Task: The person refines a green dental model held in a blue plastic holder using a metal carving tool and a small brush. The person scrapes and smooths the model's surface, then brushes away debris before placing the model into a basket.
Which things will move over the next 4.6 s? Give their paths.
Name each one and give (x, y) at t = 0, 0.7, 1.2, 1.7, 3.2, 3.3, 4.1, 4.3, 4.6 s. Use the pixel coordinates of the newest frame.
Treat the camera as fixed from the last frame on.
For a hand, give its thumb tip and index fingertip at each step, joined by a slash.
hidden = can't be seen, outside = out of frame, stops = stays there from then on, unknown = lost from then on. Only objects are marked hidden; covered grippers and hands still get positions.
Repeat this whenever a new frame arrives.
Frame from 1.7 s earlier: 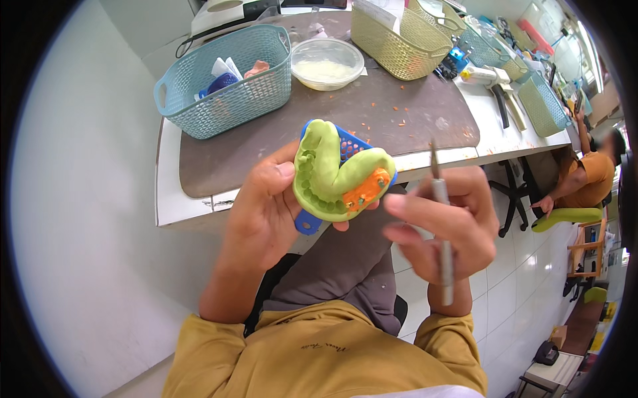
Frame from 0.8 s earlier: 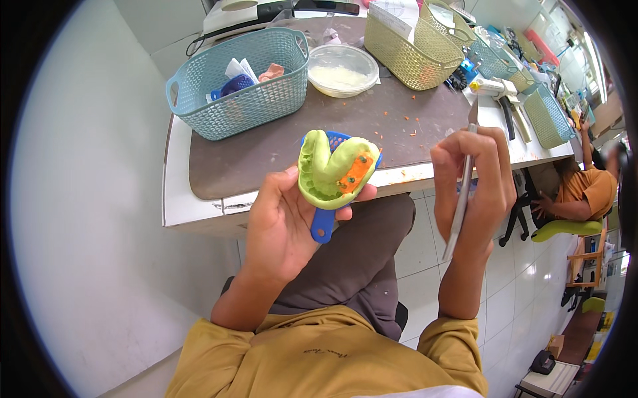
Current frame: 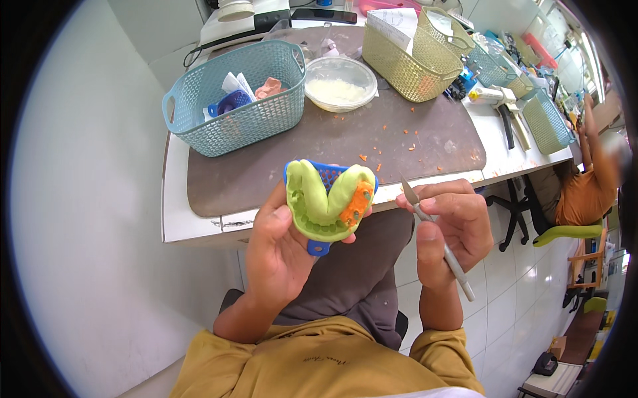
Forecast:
green dental impression in blue tray: (329, 202) (338, 210) (336, 203) (353, 190) (363, 181) (364, 181) (367, 185) (366, 184) (362, 183)
metal carving knife: (438, 240) (437, 228) (463, 212) (432, 212) (411, 271) (411, 271) (410, 266) stops
left hand: (282, 205)/(324, 165) (292, 210)/(327, 169) (292, 200)/(321, 162) (311, 190)/(327, 156) (321, 192)/(344, 157) (322, 192)/(344, 158) (332, 204)/(342, 160) (333, 206)/(339, 159) (337, 212)/(330, 157)
right hand: (414, 219)/(429, 199) (412, 220)/(426, 197) (442, 203)/(438, 185) (362, 228)/(380, 154) (385, 253)/(405, 251) (385, 254)/(405, 250) (380, 255)/(402, 249) (379, 252)/(401, 246) (374, 250)/(396, 243)

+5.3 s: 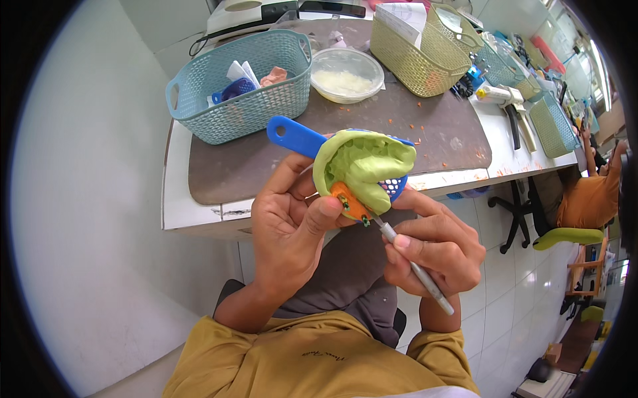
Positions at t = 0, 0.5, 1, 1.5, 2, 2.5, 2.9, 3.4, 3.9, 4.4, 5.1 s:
green dental impression in blue tray: (361, 174) (370, 178) (361, 170) (364, 170) (367, 173) (365, 173) (367, 176) (343, 166) (302, 148) (327, 167) (332, 175)
metal carving knife: (409, 258) (416, 260) (458, 248) (419, 255) (423, 253) (413, 256) (438, 256) (408, 234) (401, 232) (386, 251) (371, 253)
left hand: (335, 203)/(329, 143) (344, 199)/(341, 151) (330, 179)/(343, 154) (339, 189)/(336, 147) (349, 202)/(335, 140) (349, 197)/(334, 145) (348, 200)/(338, 152) (326, 194)/(305, 142) (281, 176)/(270, 133) (311, 198)/(294, 133) (316, 213)/(300, 142)
right hand: (383, 239)/(400, 238) (392, 242)/(408, 240) (433, 226)/(454, 224) (391, 236)/(411, 233) (395, 235)/(412, 233) (386, 233)/(404, 234) (416, 230)/(438, 229) (391, 220)/(401, 214) (394, 218)/(399, 221) (363, 243)/(389, 233) (352, 245)/(369, 242)

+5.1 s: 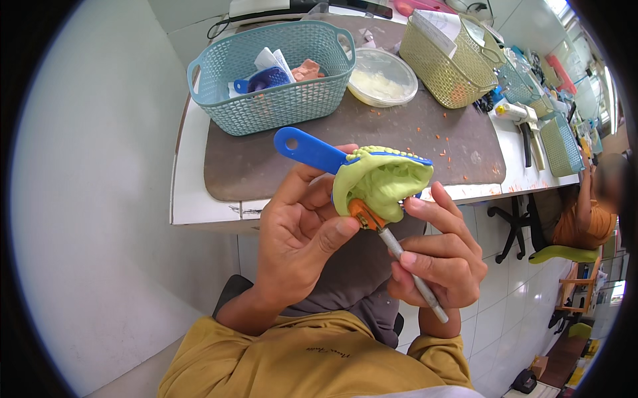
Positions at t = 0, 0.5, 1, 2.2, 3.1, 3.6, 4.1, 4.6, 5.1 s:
metal carving knife: (406, 263) (407, 262) (408, 261) (416, 264) (423, 272) (414, 271) (414, 271) (416, 271) (420, 268)
left hand: (359, 222)/(339, 143) (362, 229)/(340, 146) (360, 238)/(332, 152) (359, 225)/(339, 145) (349, 208)/(340, 146) (359, 221)/(338, 143) (361, 222)/(334, 141) (356, 218)/(332, 141) (357, 218)/(337, 144)
right hand: (385, 254)/(406, 253) (387, 255)/(406, 254) (387, 253)/(406, 254) (390, 265)/(418, 259) (400, 259)/(426, 260) (393, 256)/(413, 257) (391, 257)/(412, 259) (398, 253)/(413, 259) (404, 253)/(423, 262)

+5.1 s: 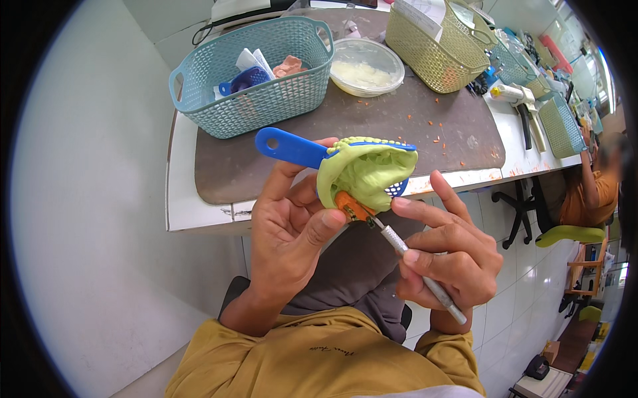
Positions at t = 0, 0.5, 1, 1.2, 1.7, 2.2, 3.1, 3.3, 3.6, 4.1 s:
green dental impression in blue tray: (361, 174) (359, 177) (356, 175) (355, 170) (358, 175) (354, 174) (352, 189) (351, 189) (354, 185) (351, 177)
metal carving knife: (415, 264) (418, 262) (414, 268) (420, 262) (411, 258) (420, 264) (426, 256) (434, 255) (419, 268) (420, 271)
left hand: (342, 214)/(320, 139) (334, 208)/(327, 142) (331, 206)/(322, 140) (334, 203)/(320, 138) (337, 207)/(323, 141) (331, 202)/(322, 140) (337, 214)/(324, 146) (336, 214)/(323, 147) (316, 199)/(329, 141) (330, 202)/(320, 137)
right hand: (397, 248)/(417, 257) (397, 247)/(416, 254) (398, 251)/(419, 258) (401, 251)/(419, 252) (393, 244)/(409, 247) (395, 252)/(421, 246) (404, 252)/(424, 240) (410, 241)/(428, 230) (397, 256)/(418, 251) (397, 255)/(412, 253)

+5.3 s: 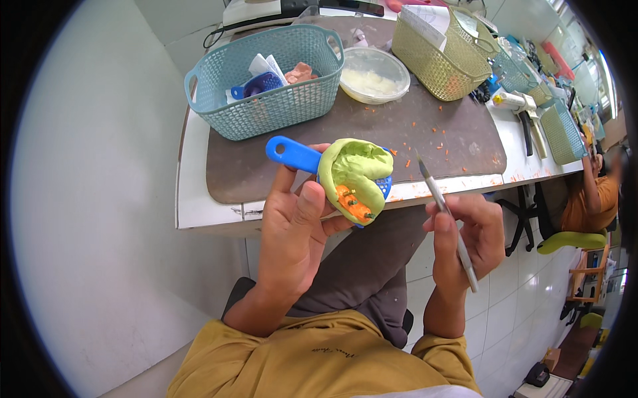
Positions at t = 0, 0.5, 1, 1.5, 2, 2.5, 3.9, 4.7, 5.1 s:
green dental impression in blue tray: (353, 178) (346, 178) (358, 167) (360, 168) (365, 173) (367, 177) (338, 156) (333, 168) (336, 177)
metal carving knife: (450, 223) (418, 220) (406, 270) (403, 258) (403, 261) (409, 262) (411, 263) (432, 213) (443, 249)
left hand: (316, 186)/(321, 146) (306, 180)/(313, 153) (320, 196)/(321, 147) (321, 197)/(324, 150) (324, 202)/(324, 150) (326, 207)/(324, 143) (316, 201)/(291, 149) (295, 184)/(305, 159) (294, 181)/(308, 162)
right hand: (435, 210)/(450, 201) (405, 210)/(416, 205) (388, 267)/(413, 264) (388, 251)/(408, 253) (384, 256)/(401, 258) (383, 259)/(402, 261) (401, 265)/(416, 255) (422, 198)/(431, 191) (424, 237)/(442, 234)

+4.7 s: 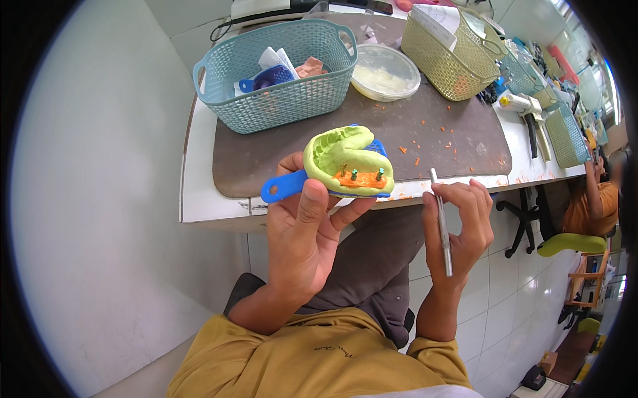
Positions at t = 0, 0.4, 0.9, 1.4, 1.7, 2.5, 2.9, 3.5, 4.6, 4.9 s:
green dental impression in blue tray: (345, 164) (347, 173) (356, 180) (363, 169) (364, 165) (360, 166) (362, 169) (369, 171) (365, 206) (364, 206)
metal carving knife: (441, 212) (452, 248) (486, 224) (464, 231) (438, 273) (422, 264) (425, 265) (444, 269) (418, 273) (415, 271)
left hand: (307, 178)/(316, 154) (306, 176)/(318, 157) (312, 172)/(326, 147) (315, 178)/(339, 148) (318, 188)/(350, 155) (316, 189)/(347, 155) (318, 189)/(344, 152) (323, 186)/(340, 147) (293, 175)/(345, 161) (295, 174)/(345, 162)
right hand: (430, 197)/(439, 190) (433, 235)/(451, 232) (466, 250)/(480, 211) (433, 237)/(447, 201) (418, 261)/(444, 253) (415, 253)/(431, 255) (416, 253)/(429, 258) (452, 266)/(453, 257) (393, 276)/(415, 268) (386, 270)/(409, 264)

